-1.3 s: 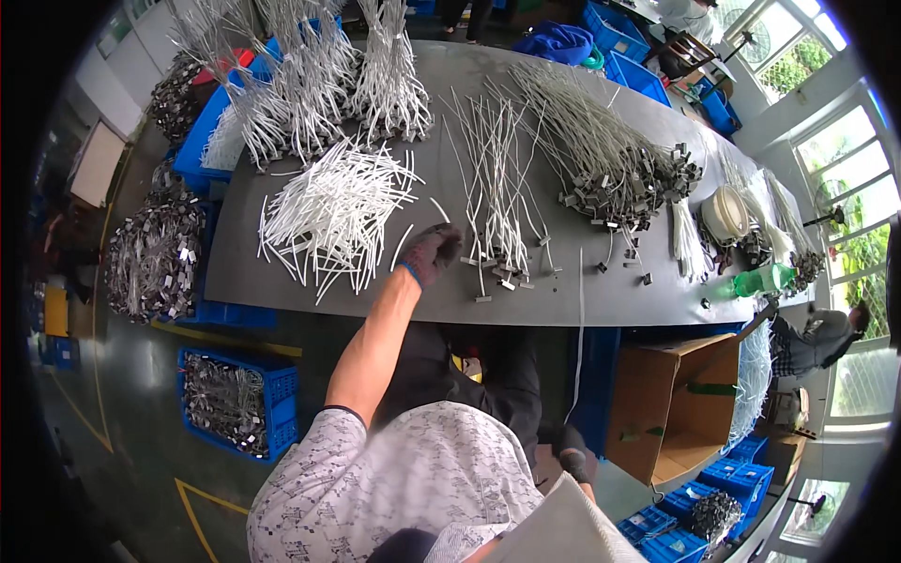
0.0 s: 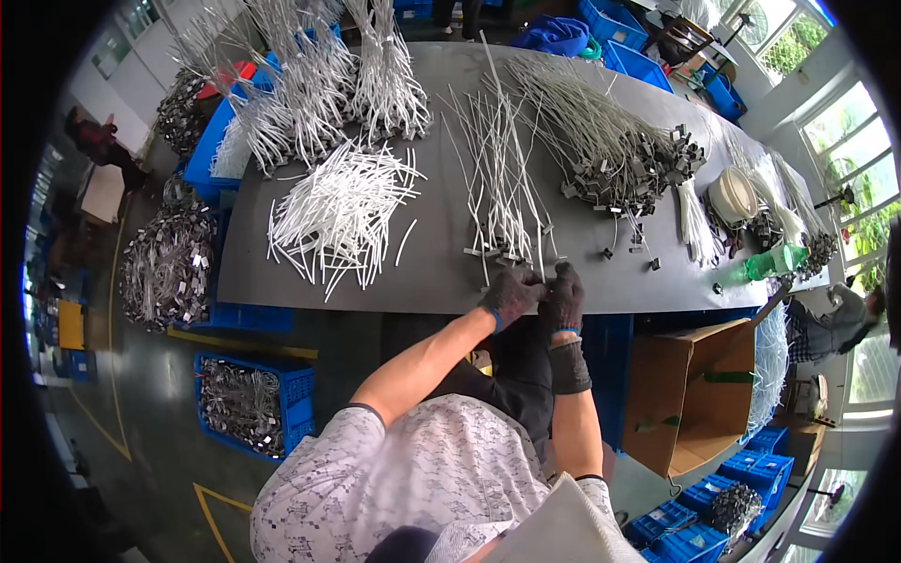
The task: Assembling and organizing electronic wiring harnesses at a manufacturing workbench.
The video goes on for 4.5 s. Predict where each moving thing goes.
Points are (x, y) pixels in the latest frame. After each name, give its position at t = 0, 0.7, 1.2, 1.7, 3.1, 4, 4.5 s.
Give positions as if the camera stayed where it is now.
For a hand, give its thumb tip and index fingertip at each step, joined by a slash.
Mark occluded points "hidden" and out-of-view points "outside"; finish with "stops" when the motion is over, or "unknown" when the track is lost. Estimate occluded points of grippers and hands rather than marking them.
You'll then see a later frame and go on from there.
thin grey wire with connector: hidden (615, 252) (595, 310) (551, 291) (543, 161) hidden hidden
short white sleeve tube: (404, 242) (411, 236) (472, 205) (471, 179) (542, 263) hidden hidden
left hand: (549, 287)/(547, 289) (407, 253)/(400, 257) (482, 230)/(483, 228) (496, 198)/(502, 204) (547, 294)/(545, 287) (485, 225)/(475, 223) (532, 258)/(529, 247)
right hand: (559, 271)/(555, 269) (598, 298)/(602, 303) (564, 417)/(570, 412) (562, 397)/(567, 392) (556, 280)/(545, 270) (530, 193)/(552, 189) (509, 229)/(523, 231)

